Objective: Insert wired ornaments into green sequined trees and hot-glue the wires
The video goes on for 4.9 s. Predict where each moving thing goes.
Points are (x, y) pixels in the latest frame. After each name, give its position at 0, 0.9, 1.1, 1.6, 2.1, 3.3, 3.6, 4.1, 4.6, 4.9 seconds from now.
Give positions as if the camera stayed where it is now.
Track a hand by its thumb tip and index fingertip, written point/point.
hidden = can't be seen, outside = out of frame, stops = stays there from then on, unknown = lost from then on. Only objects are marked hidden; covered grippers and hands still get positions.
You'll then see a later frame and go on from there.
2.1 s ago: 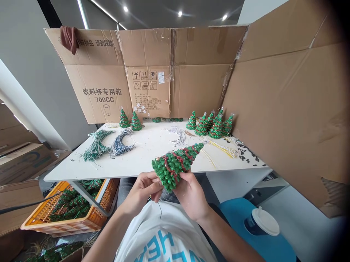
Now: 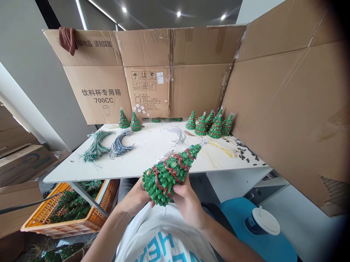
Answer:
left hand: (166, 198)/(153, 199) (166, 193)/(158, 192) (165, 194)/(157, 194) (166, 193)/(161, 188) (166, 192)/(162, 186) unknown
right hand: (173, 185)/(175, 159) (171, 184)/(173, 159) (171, 186)/(173, 159) (170, 189)/(175, 162) (168, 190)/(173, 163) (174, 182)/(174, 160) (175, 180)/(174, 162) (174, 179)/(173, 161) (176, 177)/(173, 159) (175, 181)/(173, 158)

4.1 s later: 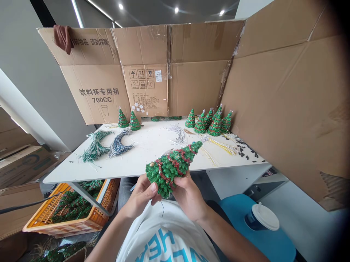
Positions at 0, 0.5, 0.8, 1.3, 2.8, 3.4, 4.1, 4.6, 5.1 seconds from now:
left hand: (156, 185)/(159, 187) (156, 183)/(160, 191) (149, 185)/(155, 190) (166, 194)/(157, 190) (159, 191)/(163, 188) (160, 187)/(163, 188) (161, 186)/(162, 192) (161, 188)/(163, 195) (160, 187)/(159, 198)

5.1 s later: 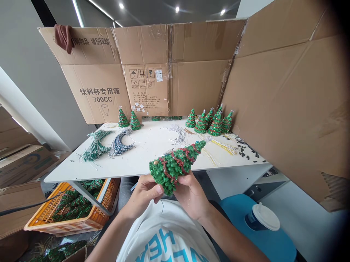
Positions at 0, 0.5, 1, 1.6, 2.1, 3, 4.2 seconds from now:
left hand: (160, 187)/(160, 197) (160, 186)/(159, 196) (161, 184)/(162, 191) (153, 172)/(157, 189) (170, 185)/(159, 192) (168, 184)/(159, 186) (158, 181)/(161, 189)
right hand: (175, 176)/(172, 157) (176, 177)/(174, 157) (176, 175)/(175, 154) (178, 172)/(174, 154) (175, 174)/(174, 157) (170, 180)/(174, 158) (171, 181)/(183, 157)

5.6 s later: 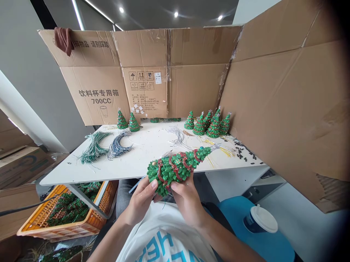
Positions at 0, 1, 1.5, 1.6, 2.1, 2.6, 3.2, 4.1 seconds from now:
green sequined tree with red garland: (174, 168) (151, 154) (128, 150) (118, 148) (122, 150) (133, 152) (139, 154) (138, 156)
white hot glue gun: (167, 154) (167, 160) (169, 155) (173, 152) (168, 159) (161, 171) stops
left hand: (157, 181)/(159, 191) (134, 156)/(143, 154) (104, 153)/(113, 146) (92, 152)/(101, 144) (102, 152)/(112, 146) (114, 155)/(124, 153) (124, 156)/(132, 153) (127, 156)/(133, 157)
right hand: (171, 181)/(181, 156) (167, 162)/(169, 160) (170, 161)/(171, 157) (171, 160)/(173, 155) (164, 166)/(160, 164) (157, 177)/(153, 179) (157, 175)/(153, 176) (157, 175)/(153, 173)

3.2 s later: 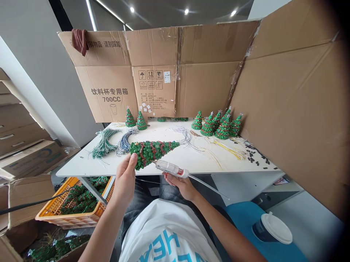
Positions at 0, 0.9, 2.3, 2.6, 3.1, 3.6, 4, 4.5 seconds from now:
green sequined tree with red garland: (150, 152) (149, 154) (142, 149) (146, 148) (153, 152) (157, 154) (167, 159) (172, 162)
white hot glue gun: (171, 169) (170, 168) (177, 158) (178, 155) (175, 155) (170, 160) hidden hidden
left hand: (136, 153)/(143, 150) (139, 153)/(143, 154) (128, 149)/(136, 143) (129, 149)/(136, 142) (133, 151)/(141, 144) (138, 154)/(146, 147) (150, 158)/(158, 153) (157, 164)/(163, 162)
right hand: (167, 174)/(162, 174) (167, 173)/(163, 171) (174, 163)/(174, 160) (175, 162)/(177, 158) (175, 161)/(177, 156) (176, 160)/(178, 157) (177, 172)/(175, 171) (176, 175)/(175, 178)

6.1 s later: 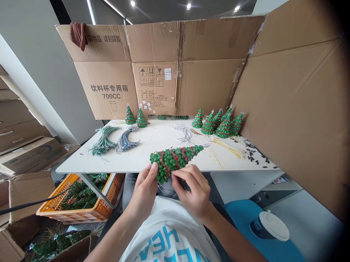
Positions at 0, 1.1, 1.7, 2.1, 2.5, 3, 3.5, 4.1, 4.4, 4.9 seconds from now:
green sequined tree with red garland: (173, 161) (173, 162) (174, 161) (172, 161) (173, 161) (165, 156) stops
left hand: (157, 161)/(164, 158) (156, 163)/(164, 160) (156, 164)/(162, 161) (156, 166)/(163, 159) (155, 162)/(163, 159) (144, 156)/(152, 147) (143, 155)/(152, 145) (144, 155)/(154, 146) (143, 155)/(153, 145) (141, 154)/(150, 145)
right hand: (175, 174)/(171, 175) (175, 175)/(173, 178) (175, 176)/(173, 177) (177, 174)/(175, 178) (183, 176)/(180, 179) (188, 176)/(186, 176) (184, 167)/(185, 169) (174, 172)/(175, 176) (187, 161)/(186, 166) (188, 162)/(189, 168)

